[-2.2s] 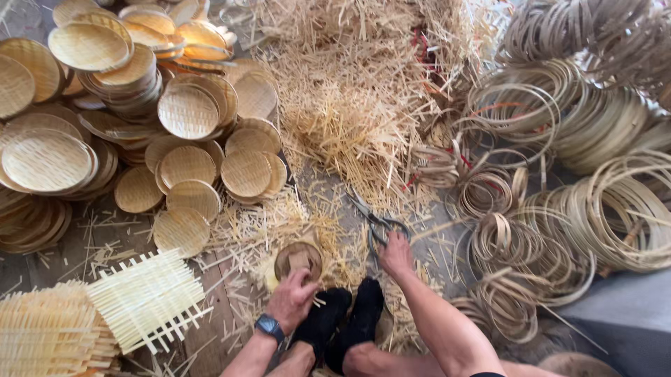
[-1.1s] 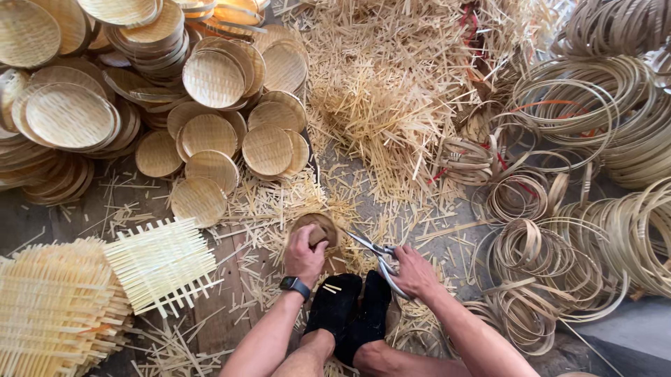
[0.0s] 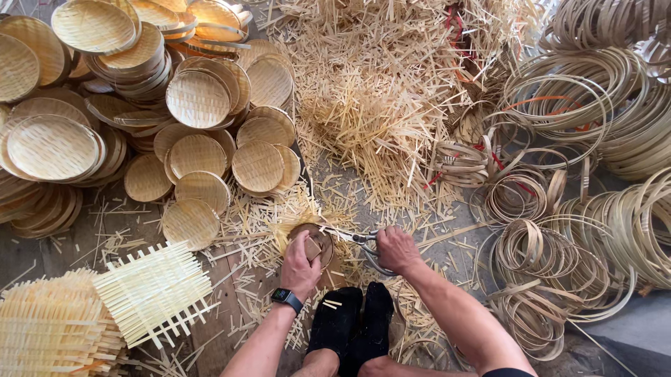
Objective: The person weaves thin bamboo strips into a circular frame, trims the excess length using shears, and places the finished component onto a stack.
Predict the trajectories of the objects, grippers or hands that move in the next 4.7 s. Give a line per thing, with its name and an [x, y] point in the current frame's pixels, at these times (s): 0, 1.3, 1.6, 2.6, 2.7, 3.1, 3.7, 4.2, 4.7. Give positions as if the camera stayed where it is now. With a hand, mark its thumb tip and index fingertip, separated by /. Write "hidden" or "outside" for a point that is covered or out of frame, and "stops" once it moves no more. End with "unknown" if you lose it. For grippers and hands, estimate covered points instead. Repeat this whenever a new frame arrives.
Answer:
metal shears: [363, 241] [356, 245] [354, 248] [365, 249] [363, 250] [359, 252] [358, 254] [380, 224] [394, 223]
round wooden mold with block handle: [311, 245] [307, 252] [307, 257] [300, 258] [302, 259] [295, 260] [298, 262] [306, 256] [321, 258]
left hand: [319, 255]/[312, 235] [311, 264]/[302, 246] [311, 267]/[303, 245] [309, 272]/[303, 250] [307, 272]/[306, 250] [315, 269]/[309, 246] [307, 276]/[311, 251] [322, 272]/[310, 239] [308, 250]/[302, 245]
right hand: [380, 245]/[385, 240] [370, 249]/[379, 242] [364, 258]/[377, 242] [358, 259]/[375, 236] [360, 260]/[375, 241] [357, 258]/[370, 243] [366, 255]/[374, 246] [379, 250]/[387, 227] [336, 246]/[340, 248]

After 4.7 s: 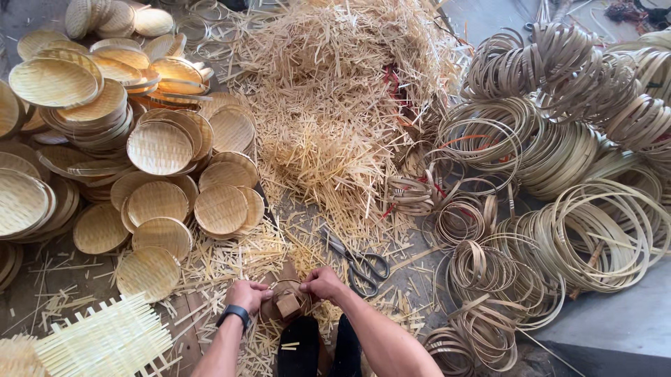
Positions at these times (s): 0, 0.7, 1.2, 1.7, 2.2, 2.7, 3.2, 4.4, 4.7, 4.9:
round wooden mold with block handle: [286, 302] [286, 302] [286, 302] [286, 299] [287, 303] [274, 315] [262, 318] [239, 311] [236, 310] [234, 309]
round woven bamboo tray: hidden [288, 300] [287, 299] [281, 301] [274, 300] [216, 297] [229, 297] [133, 273] stops
square woven bamboo mat: [105, 341] [105, 341] [105, 341] [105, 341] [105, 341] [105, 341] [105, 341] [105, 341] [63, 368] [80, 349]
left hand: [272, 294]/[266, 289] [264, 311]/[268, 307] [268, 315]/[268, 309] [273, 316]/[268, 309] [265, 286]/[268, 283] [176, 295]/[191, 289] [191, 299]/[200, 291] [110, 337]/[65, 344] outside outside
right hand: [301, 286]/[304, 287] [309, 287]/[311, 290] [306, 291]/[309, 293] [304, 288]/[311, 291] [284, 316]/[292, 295] [301, 315]/[292, 315] [289, 315]/[285, 316] [269, 299]/[265, 298] [268, 299]/[267, 301] [274, 291]/[271, 292]

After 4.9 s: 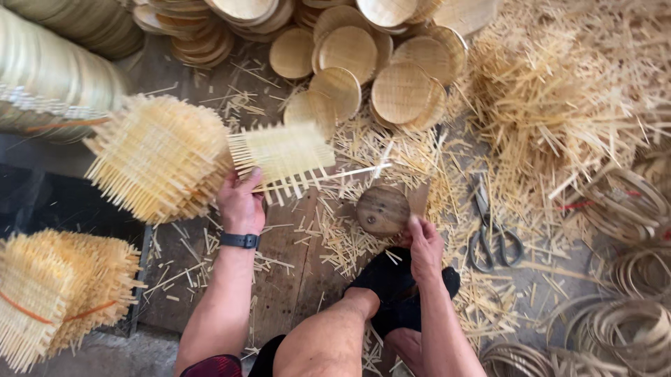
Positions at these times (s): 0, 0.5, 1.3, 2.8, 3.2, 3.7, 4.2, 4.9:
square woven bamboo mat: [281, 156] [392, 219] [414, 233] stops
few loose thin bamboo hoops: hidden hidden outside [572, 349] [589, 347] stops
left hand: [260, 172]/[250, 160] [360, 225]/[357, 211] [363, 194]/[345, 174] [340, 179]/[328, 166] [332, 188]/[327, 176] [217, 234]/[212, 215] [196, 311]/[192, 268] [357, 282]/[360, 263]
right hand: [413, 218]/[407, 216] [411, 226]/[417, 217] outside [525, 344]/[526, 344] [609, 362]/[613, 368] outside outside outside

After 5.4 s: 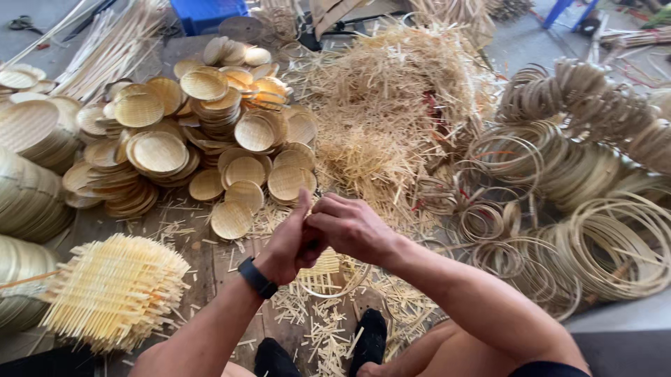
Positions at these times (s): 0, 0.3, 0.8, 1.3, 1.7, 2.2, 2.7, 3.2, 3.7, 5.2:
square woven bamboo mat: [319, 267] [319, 267] [319, 267] [319, 267] [319, 267] [319, 267] [319, 267] [319, 267] [302, 246] [312, 251]
thin bamboo ring: [333, 268] [325, 275] [323, 269] [310, 247] [315, 247] [313, 236] [312, 249] [304, 246] [304, 255] [314, 260]
left hand: [299, 190]/[310, 234] [296, 201]/[301, 246] [286, 201]/[293, 239] [289, 207]/[293, 223] [298, 214]/[294, 229] [287, 206]/[290, 220] [305, 216]/[296, 227] [284, 232]/[284, 233] [282, 256]/[279, 250] [293, 262]/[288, 259]
right hand: [315, 230]/[311, 225] [314, 239]/[316, 234] [305, 226]/[307, 229] [337, 210]/[326, 225] [334, 210]/[347, 233] [342, 205]/[331, 221] [327, 214]/[342, 232] [328, 234]/[332, 229] [324, 247]/[325, 246] [333, 252]/[337, 251]

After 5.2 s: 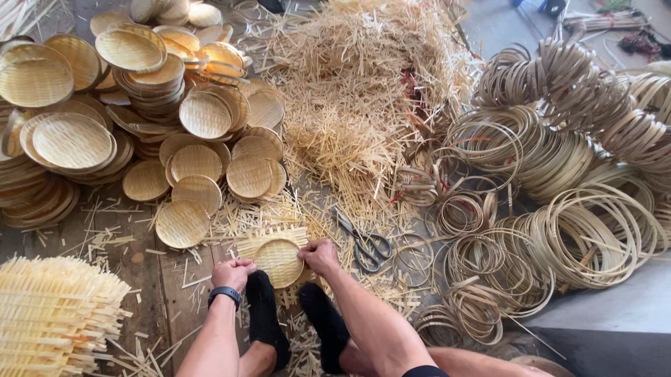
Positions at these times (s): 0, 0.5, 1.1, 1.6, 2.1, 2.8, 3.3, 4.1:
metal shears: [361, 240] [361, 240] [361, 240] [361, 240] [361, 240] [358, 236] [359, 242] [364, 268]
square woven bamboo mat: [275, 258] [280, 258] [282, 256] [278, 256] [294, 264] hidden hidden hidden
left hand: [255, 266]/[249, 263] [264, 240]/[264, 233] [282, 235]/[277, 241] [277, 234]/[275, 241] [291, 281]/[296, 275] [297, 279]/[294, 253] [291, 279]/[293, 253] [300, 264]/[281, 247]
right hand: [299, 253]/[303, 252] [297, 258]/[300, 269] [290, 266]/[293, 277] [292, 243]/[297, 244] [390, 238]/[394, 238] [368, 248]/[383, 225] [360, 270]/[369, 254] [357, 286]/[371, 284]

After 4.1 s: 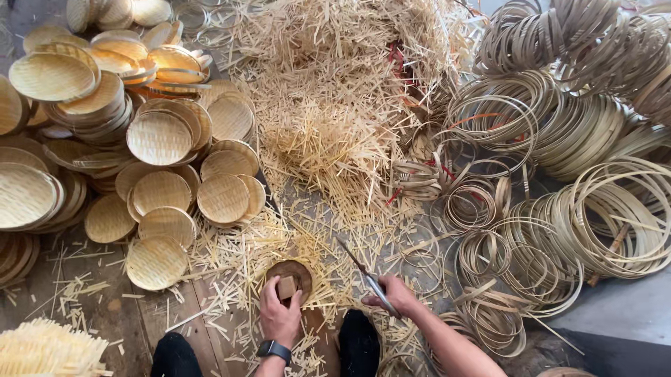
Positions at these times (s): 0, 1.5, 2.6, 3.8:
metal shears: [372, 281] [339, 272] [325, 282] [335, 280]
round wooden mold with block handle: [288, 284] [285, 289] [282, 296] [282, 303]
left hand: [299, 292]/[275, 276] [281, 302]/[285, 280] [284, 309]/[285, 285] [287, 319]/[289, 296]
right hand: [366, 303]/[381, 296] [356, 271]/[362, 266] [338, 291]/[347, 272] [354, 281]/[358, 271]

